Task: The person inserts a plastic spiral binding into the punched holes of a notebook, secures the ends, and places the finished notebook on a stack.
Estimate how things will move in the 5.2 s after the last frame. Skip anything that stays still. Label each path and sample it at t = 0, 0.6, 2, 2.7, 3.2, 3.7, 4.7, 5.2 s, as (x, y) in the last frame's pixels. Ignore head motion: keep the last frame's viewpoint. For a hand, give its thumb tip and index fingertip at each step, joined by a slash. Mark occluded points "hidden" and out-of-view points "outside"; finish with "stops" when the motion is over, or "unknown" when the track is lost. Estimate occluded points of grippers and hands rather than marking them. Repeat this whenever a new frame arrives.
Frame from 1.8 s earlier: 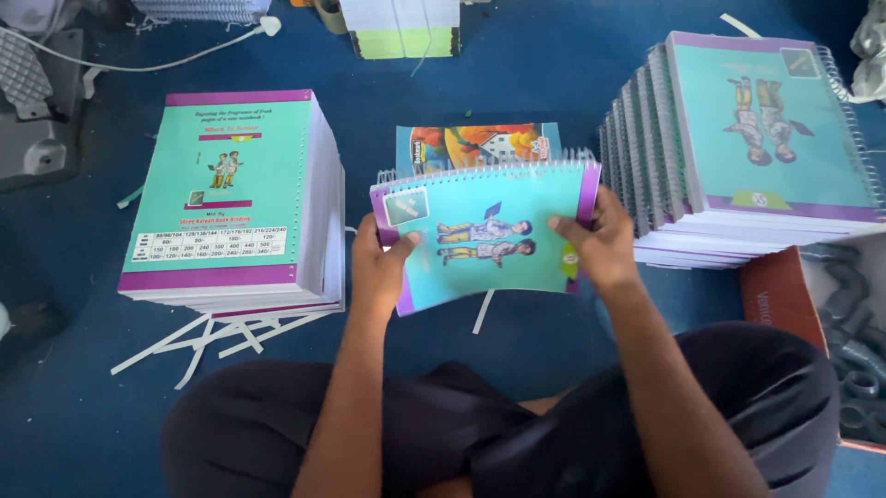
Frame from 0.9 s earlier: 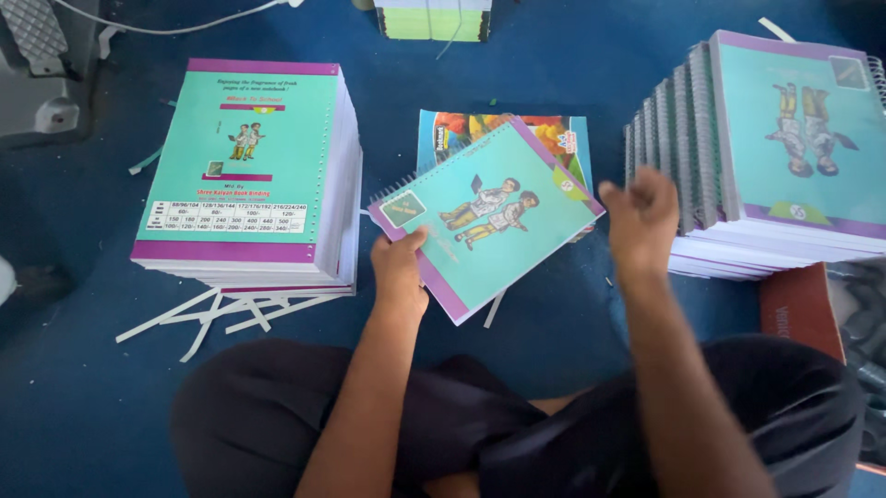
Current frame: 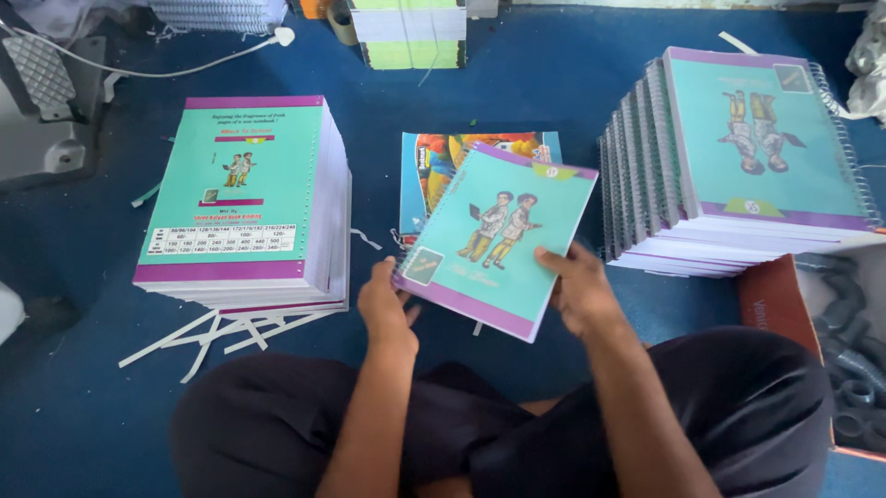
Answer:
teal and purple spiral notebook: (498, 238) (500, 210) (498, 214) (526, 230) (508, 236) (509, 236) (504, 230) (499, 243)
left hand: (393, 262)/(403, 266) (464, 231)/(475, 244) (442, 232)/(445, 223) (460, 249)/(447, 220) (453, 254)/(440, 226) (455, 255)/(442, 225) (446, 261)/(437, 234) (447, 252)/(445, 248)
right hand: (540, 251)/(537, 241) (529, 228)/(537, 211) (546, 228)/(547, 198) (558, 245)/(563, 220) (545, 249)/(549, 219) (546, 245)/(555, 214) (542, 253)/(544, 232) (549, 238)/(541, 230)

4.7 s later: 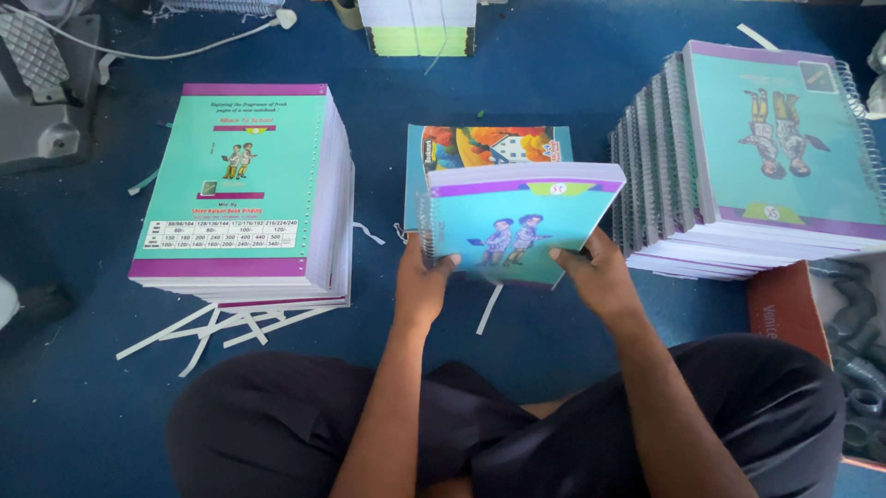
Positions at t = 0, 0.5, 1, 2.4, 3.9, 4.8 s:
teal and purple spiral notebook: (516, 228) (511, 241) (515, 246) (631, 162) (847, 119) (829, 129)
left hand: (456, 259)/(447, 231) (457, 250)/(455, 245) (458, 254)/(455, 248) (547, 185)/(537, 175) (770, 139)/(759, 133) (761, 143)/(752, 144)
right hand: (555, 253)/(558, 231) (564, 239)/(555, 229) (565, 234)/(556, 228) (698, 194)/(690, 147) outside (874, 165)/outside

